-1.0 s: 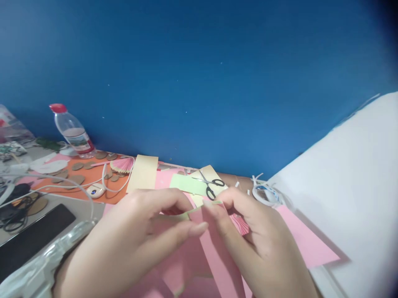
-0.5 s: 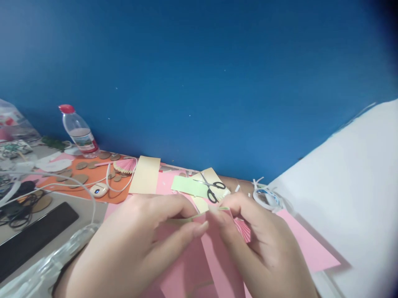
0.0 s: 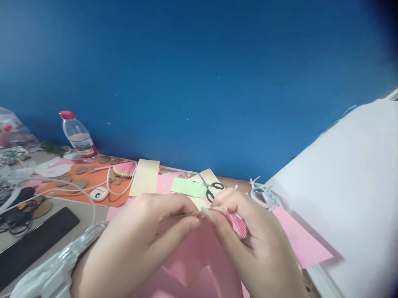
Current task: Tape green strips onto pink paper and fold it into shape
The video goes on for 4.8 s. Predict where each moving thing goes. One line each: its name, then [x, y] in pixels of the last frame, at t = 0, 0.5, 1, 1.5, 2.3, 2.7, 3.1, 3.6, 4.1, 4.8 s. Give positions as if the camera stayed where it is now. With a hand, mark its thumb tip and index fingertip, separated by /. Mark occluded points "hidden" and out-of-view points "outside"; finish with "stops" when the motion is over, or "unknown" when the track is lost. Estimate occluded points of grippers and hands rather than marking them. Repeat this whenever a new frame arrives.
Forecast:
pink paper sheet with green edges: [187, 257] [190, 269] [191, 271] [193, 271] [194, 254] [199, 287] [197, 293] [197, 290] [192, 293] [170, 293]
pink paper strip: [223, 263] [233, 257] [233, 256] [234, 258] [228, 244] [199, 245] [196, 255] [198, 252] [196, 253] [175, 250]
left hand: [198, 218]/[196, 234] [205, 219]/[201, 227] [201, 218]/[197, 229] [203, 217]/[198, 229] [194, 200]/[179, 204] [182, 236]/[168, 244] [185, 251]/[185, 245] [175, 245]/[191, 246] [178, 289]/[193, 257] outside/[151, 256]
right hand: [213, 206]/[224, 231] [220, 197]/[225, 222] [217, 200]/[232, 223] [217, 201]/[236, 225] [197, 210]/[210, 214] [210, 247]/[222, 257] [207, 257]/[207, 257] [214, 258]/[206, 246] [216, 281]/[204, 258] [196, 288]/[195, 252]

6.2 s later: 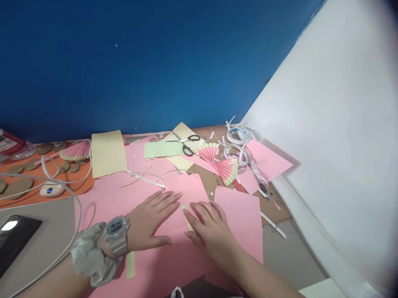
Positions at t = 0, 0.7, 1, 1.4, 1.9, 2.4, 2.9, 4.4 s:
left hand: [175, 244]/[182, 205] [147, 254]/[146, 218] [138, 256]/[132, 222] [137, 256]/[131, 222] [135, 256]/[133, 223] [136, 272]/[138, 233] [138, 277]/[139, 233] [140, 274]/[136, 229]
right hand: [188, 229]/[184, 212] [180, 229]/[175, 206] [181, 225]/[174, 205] [184, 224]/[175, 206] [179, 227]/[175, 206] [182, 225]/[175, 206] [189, 224]/[184, 202] [189, 227]/[185, 203]

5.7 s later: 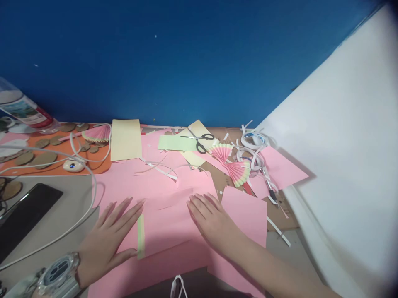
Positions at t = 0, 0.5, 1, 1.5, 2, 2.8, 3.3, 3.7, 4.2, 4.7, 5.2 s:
left hand: [142, 249]/[144, 208] [147, 258]/[150, 214] [148, 259]/[152, 220] [145, 269]/[152, 221] [150, 275]/[153, 221] [150, 271]/[154, 221] [148, 262]/[154, 218] [150, 265]/[155, 218] [150, 264]/[153, 219] [147, 258]/[148, 211] [146, 262]/[149, 215]
right hand: [196, 217]/[188, 202] [189, 220]/[189, 200] [191, 219]/[191, 199] [190, 219]/[191, 199] [193, 219]/[192, 199] [195, 217]/[191, 200] [195, 217]/[193, 198] stops

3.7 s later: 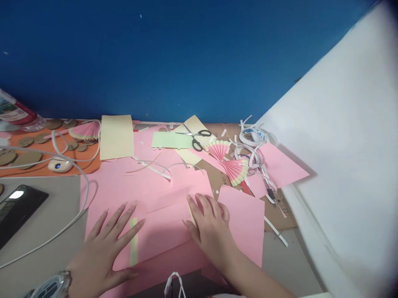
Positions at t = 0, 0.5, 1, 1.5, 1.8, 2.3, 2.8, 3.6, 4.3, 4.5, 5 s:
left hand: [141, 268]/[146, 220] [142, 268]/[145, 221] [138, 262]/[138, 214] [137, 266]/[141, 218] [137, 263]/[141, 218] [139, 268]/[142, 219] [186, 243]/[188, 200] [185, 241]/[188, 202] [182, 235]/[186, 202] [168, 230]/[173, 202] [171, 229]/[178, 197]
right hand: [189, 218]/[189, 198] [189, 217]/[189, 197] [189, 217]/[189, 198] [189, 217]/[188, 199] [189, 217]/[188, 199] [190, 217]/[188, 199] [192, 221]/[190, 203] [197, 226]/[191, 210] [190, 219]/[191, 199] stops

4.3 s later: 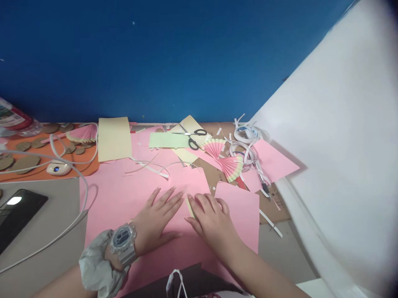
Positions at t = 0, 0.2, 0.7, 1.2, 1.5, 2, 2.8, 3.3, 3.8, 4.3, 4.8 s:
pink paper sheet with green edges: [163, 228] [164, 229] [164, 234] [164, 234] [163, 234] [164, 233] [163, 227] [166, 220] stops
left hand: [181, 231]/[184, 200] [167, 228]/[171, 200] [170, 226]/[175, 195] [167, 224]/[175, 199] [167, 224]/[176, 200] [166, 223]/[169, 195] [151, 202]/[151, 196] [143, 193]/[144, 193] [146, 197]/[149, 187] [143, 198]/[151, 189] [144, 193]/[149, 186]
right hand: [188, 215]/[189, 197] [188, 216]/[189, 197] [188, 215]/[188, 197] [192, 212]/[187, 197] [192, 212]/[186, 198] [194, 211]/[187, 198] [172, 198]/[171, 189] [170, 193]/[176, 196] [172, 196]/[173, 194] [170, 199]/[173, 195] [171, 194]/[172, 190]

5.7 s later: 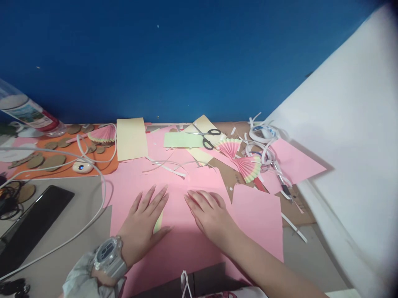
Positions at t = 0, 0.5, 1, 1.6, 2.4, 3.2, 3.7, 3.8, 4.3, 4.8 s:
pink paper sheet with green edges: [183, 219] [182, 219] [182, 219] [182, 219] [183, 218] [184, 218] [188, 218] stops
pink paper strip: [182, 193] [182, 193] [182, 194] [182, 192] [180, 192] [186, 191] [191, 192] stops
right hand: [195, 209]/[185, 197] [195, 211]/[185, 198] [193, 210]/[185, 198] [196, 211]/[186, 198] [196, 212]/[186, 199] [205, 213]/[203, 198] [220, 216]/[214, 199] [223, 214]/[214, 199] [230, 207]/[217, 199] [215, 204]/[210, 200]

